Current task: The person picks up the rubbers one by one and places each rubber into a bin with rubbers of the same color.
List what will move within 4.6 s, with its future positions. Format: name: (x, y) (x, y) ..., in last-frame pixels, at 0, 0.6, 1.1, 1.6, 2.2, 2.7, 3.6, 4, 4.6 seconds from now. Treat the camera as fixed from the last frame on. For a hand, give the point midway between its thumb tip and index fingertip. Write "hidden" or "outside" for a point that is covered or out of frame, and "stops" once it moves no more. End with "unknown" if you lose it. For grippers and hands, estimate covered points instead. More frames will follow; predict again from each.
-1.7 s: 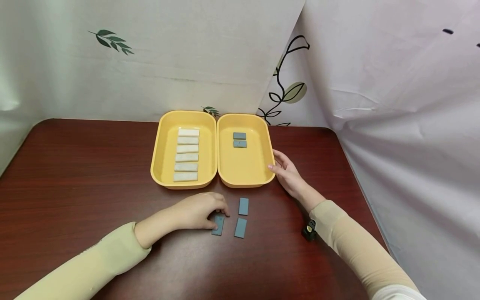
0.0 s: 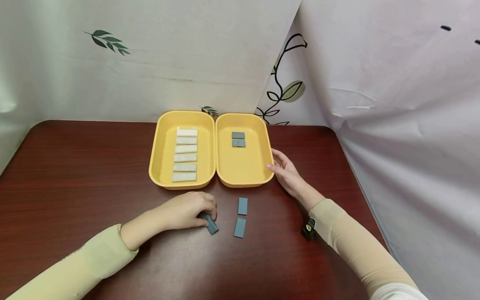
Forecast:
blue-grey rubber: (210, 224) (210, 225) (211, 227) (218, 219) (223, 203) (228, 188) (233, 168) (236, 161) (235, 151)
left hand: (205, 227) (202, 230) (204, 231) (212, 221) (217, 204) (222, 188) (229, 167) (231, 160) (230, 149)

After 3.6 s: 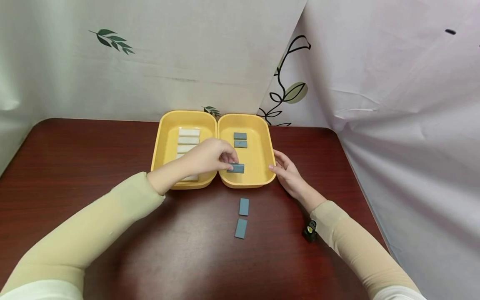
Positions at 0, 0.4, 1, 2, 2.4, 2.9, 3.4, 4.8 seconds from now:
blue-grey rubber: (235, 168) (238, 161) (237, 151) (242, 143) (241, 144) (240, 149) (241, 152) (241, 153)
left hand: (231, 168) (233, 160) (233, 149) (239, 141) (237, 142) (236, 146) (236, 150) (236, 152)

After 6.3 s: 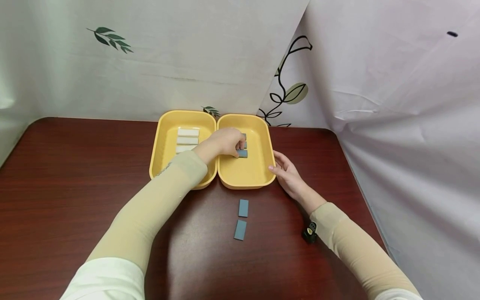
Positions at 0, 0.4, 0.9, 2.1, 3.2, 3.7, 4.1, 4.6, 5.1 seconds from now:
left hand: (236, 154) (236, 154) (236, 151) (237, 154) (238, 181) (240, 193) (242, 204) (243, 211) (244, 213)

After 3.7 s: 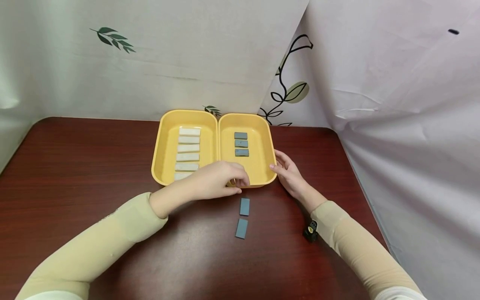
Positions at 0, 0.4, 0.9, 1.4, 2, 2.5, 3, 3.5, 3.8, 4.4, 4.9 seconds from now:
left hand: (241, 191) (243, 203) (244, 209) (245, 212) (247, 212) (245, 212) (243, 216) (241, 215) (240, 213) stops

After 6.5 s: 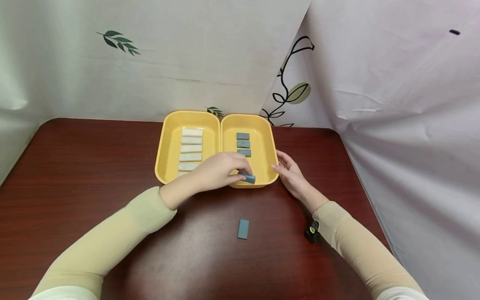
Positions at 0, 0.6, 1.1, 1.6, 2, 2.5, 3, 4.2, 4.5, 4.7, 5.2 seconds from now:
blue-grey rubber: (248, 178) (248, 168) (248, 164) stops
left hand: (245, 180) (245, 168) (246, 163) stops

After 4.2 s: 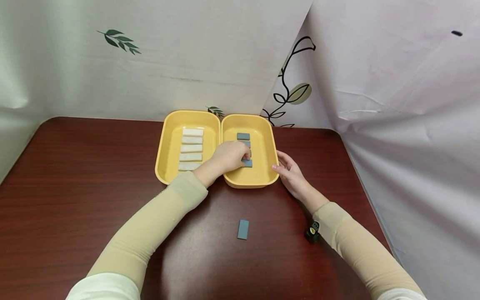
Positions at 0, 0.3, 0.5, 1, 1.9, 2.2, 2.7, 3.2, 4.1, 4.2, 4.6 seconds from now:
left hand: (243, 163) (243, 163) (243, 162) (243, 162) (243, 161) (243, 159) (240, 151) (236, 158) (236, 191) (236, 195) (238, 209)

